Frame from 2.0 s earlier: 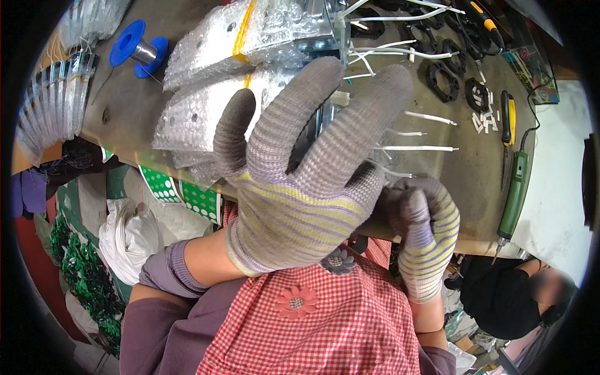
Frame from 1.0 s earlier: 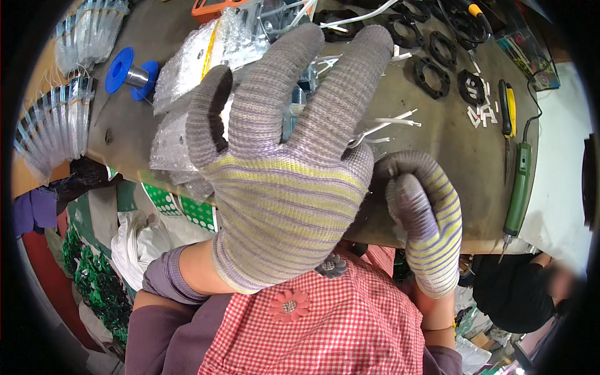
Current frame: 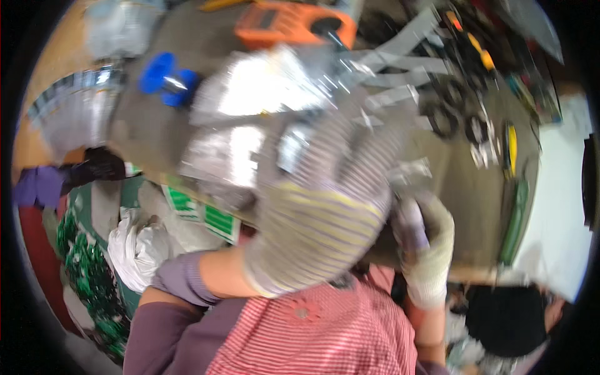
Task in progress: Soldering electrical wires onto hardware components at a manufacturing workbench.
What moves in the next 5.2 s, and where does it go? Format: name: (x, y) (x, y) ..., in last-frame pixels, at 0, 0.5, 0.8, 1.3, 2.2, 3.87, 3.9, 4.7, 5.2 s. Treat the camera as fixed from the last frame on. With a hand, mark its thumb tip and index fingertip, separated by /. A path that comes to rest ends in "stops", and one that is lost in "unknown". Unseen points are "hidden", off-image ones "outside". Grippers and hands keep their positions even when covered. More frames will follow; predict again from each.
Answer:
small yellow and blue snips: (478, 203) (512, 200) (506, 196) (498, 207) (499, 224) stops
bubble-wrapped bundle of metal parts with white wires: hidden (116, 93) (116, 88) (143, 170) (362, 264) (363, 265) (356, 270) (341, 255) (346, 256)
left hand: (378, 175)/(386, 132) (124, 88)/(106, 92) (128, 93)/(106, 93) (134, 186)/(126, 143) (360, 291)/(405, 265) (404, 269)/(425, 261) (394, 272)/(422, 266) (403, 266)/(423, 264) (416, 268)/(426, 260)
right hand: (407, 207)/(394, 206) (510, 200)/(517, 190) (499, 195)/(509, 188) (494, 199)/(508, 189) (430, 272)/(440, 265) (468, 270)/(472, 266) (463, 274)/(466, 269) (412, 290)/(423, 276) (427, 269)/(437, 268)

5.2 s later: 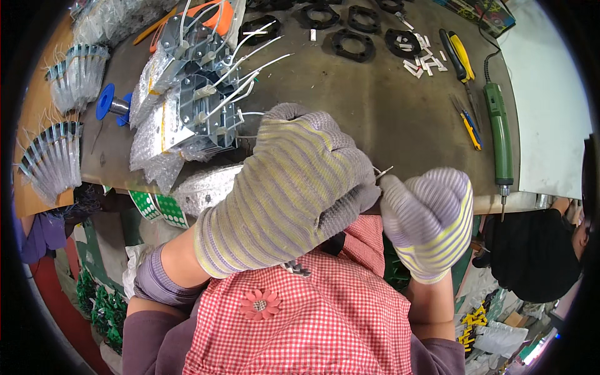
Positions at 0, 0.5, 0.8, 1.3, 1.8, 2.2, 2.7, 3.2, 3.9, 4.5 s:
small yellow and blue snips: (469, 127) (469, 127) (469, 127) (469, 127) (469, 127) (469, 127) (469, 127) (473, 129) (374, 227) (412, 197)
bubble-wrapped bundle of metal parts with white wires: (239, 190) (235, 185) (236, 185) (227, 186) (243, 186) (248, 191) (243, 188) (240, 192) (233, 194) (232, 192)
left hand: (357, 197)/(361, 180) (342, 150)/(362, 126) (354, 172)/(351, 155) (351, 152)/(358, 140) (334, 237)/(351, 227) (338, 230)/(351, 215) (333, 218)/(338, 213) (348, 215)/(354, 211) (345, 220)/(358, 207) (361, 191)/(364, 163)
right hand: (386, 200)/(389, 190) (376, 180)/(384, 169) (372, 178)/(378, 166) (392, 197)/(406, 194) (365, 234)/(373, 228) (371, 223)/(373, 217) (384, 209)/(384, 200) (487, 130)/(486, 121) (386, 223)/(362, 222) (425, 187)/(397, 190)

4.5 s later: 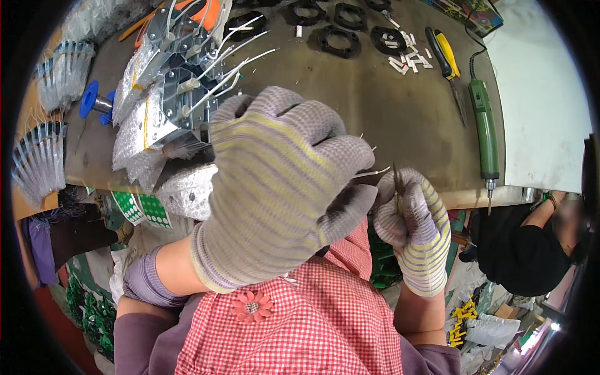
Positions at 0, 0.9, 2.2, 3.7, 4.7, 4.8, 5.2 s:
small yellow and blue snips: (399, 190) (392, 180) (381, 166) (367, 176) (433, 104) stops
bubble-wrapped bundle of metal parts with white wires: (216, 187) (214, 181) (210, 177) (230, 175) (242, 176) (227, 179) (232, 192)
left hand: (347, 184)/(351, 156) (335, 181)/(336, 151) (329, 190)/(327, 147) (335, 168)/(336, 162) (327, 206)/(325, 157) (291, 244)/(270, 194) (245, 216)/(237, 174)
right hand: (413, 180)/(384, 184) (403, 172)/(376, 179) (383, 154)/(364, 166) (376, 175)/(362, 179) (436, 110)/(447, 84) (440, 126)/(450, 101) (314, 251)/(301, 218)

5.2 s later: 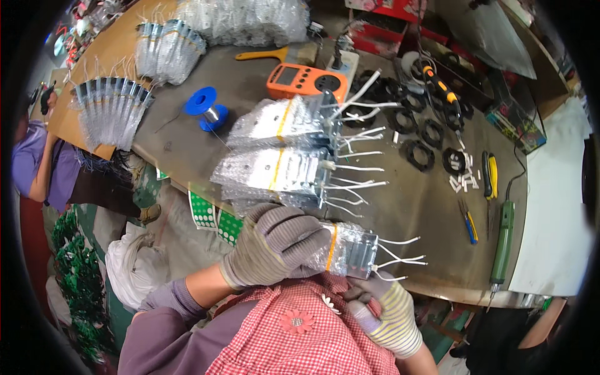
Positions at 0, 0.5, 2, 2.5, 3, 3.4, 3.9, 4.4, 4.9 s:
bubble-wrapped bundle of metal parts with white wires: (319, 247) (315, 225) stops
blue spool of solder wire: (207, 109) (207, 109) (126, 45) (199, 65) (192, 92) stops
black and orange soldering iron: (442, 89) (442, 89) (442, 89) (442, 89) (442, 89) (442, 89) (457, 94) (504, 167) (473, 182)
left hand: (311, 265)/(327, 235) (256, 224)/(254, 199) (105, 45)/(140, 27) (193, 50)/(203, 39) (304, 22)/(299, 0) outside (256, 138)/(261, 122) (362, 249)/(385, 242) (372, 243)/(390, 233)
right hand: (352, 307)/(352, 281) (343, 301)/(352, 262) (393, 164)/(372, 130) (502, 154)/(497, 151) (416, 64)/(421, 65) (485, 84)/(480, 75) (442, 93)/(440, 79) (535, 147)/(520, 147) (500, 151)/(484, 153)

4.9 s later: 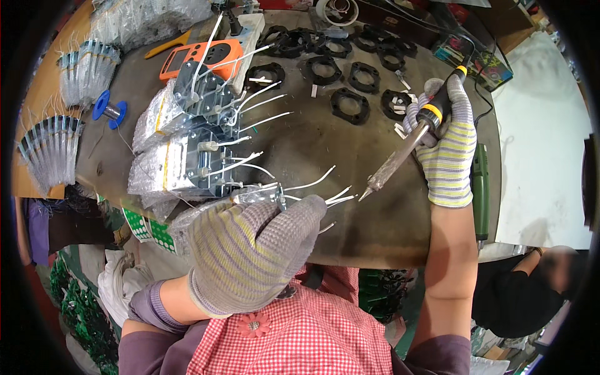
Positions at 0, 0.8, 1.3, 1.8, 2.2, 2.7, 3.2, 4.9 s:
black and orange soldering iron: (424, 122) (415, 123) (415, 125) (414, 122) (421, 124) (452, 148) (459, 155) (441, 144)
left hand: (292, 224)/(307, 208) (296, 219)/(311, 200) (297, 221)/(313, 202) (305, 212)/(323, 191) (306, 214)/(329, 193) (302, 231)/(323, 200) (302, 254)/(319, 203) (294, 201)/(304, 177)
right hand: (453, 80)/(432, 86) (453, 74)/(430, 84) (452, 76)/(428, 84) (449, 79)/(430, 84) (456, 83)/(436, 86) (517, 120)/(482, 104) (527, 130)/(492, 104) (514, 129)/(474, 107)

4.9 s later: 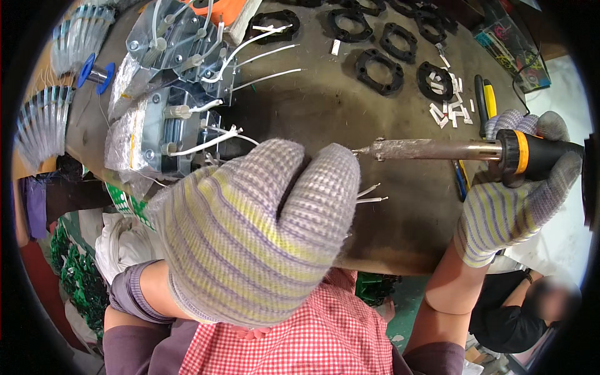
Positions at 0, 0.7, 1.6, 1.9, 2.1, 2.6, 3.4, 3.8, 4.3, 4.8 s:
black and orange soldering iron: (492, 151) (494, 147) (493, 146) (493, 148) (496, 150) (513, 139) (475, 142) (476, 146) (483, 144) (501, 139)
left hand: (295, 195)/(312, 168) (306, 198)/(330, 164) (300, 181)/(322, 156) (301, 182)/(327, 155) (305, 186)/(326, 160) (274, 211)/(305, 192) (267, 230)/(287, 228) (278, 231)/(291, 227) (274, 238)/(290, 232) (204, 262)/(204, 257)
right hand: (568, 161)/(529, 115) (569, 160)/(530, 113) (563, 159)/(526, 114) (562, 161)/(532, 121) (566, 161)/(538, 121) (576, 157)/(546, 115) (537, 94)/(500, 82) (542, 103)/(514, 88) (547, 106)/(513, 87) (547, 111)/(521, 93)

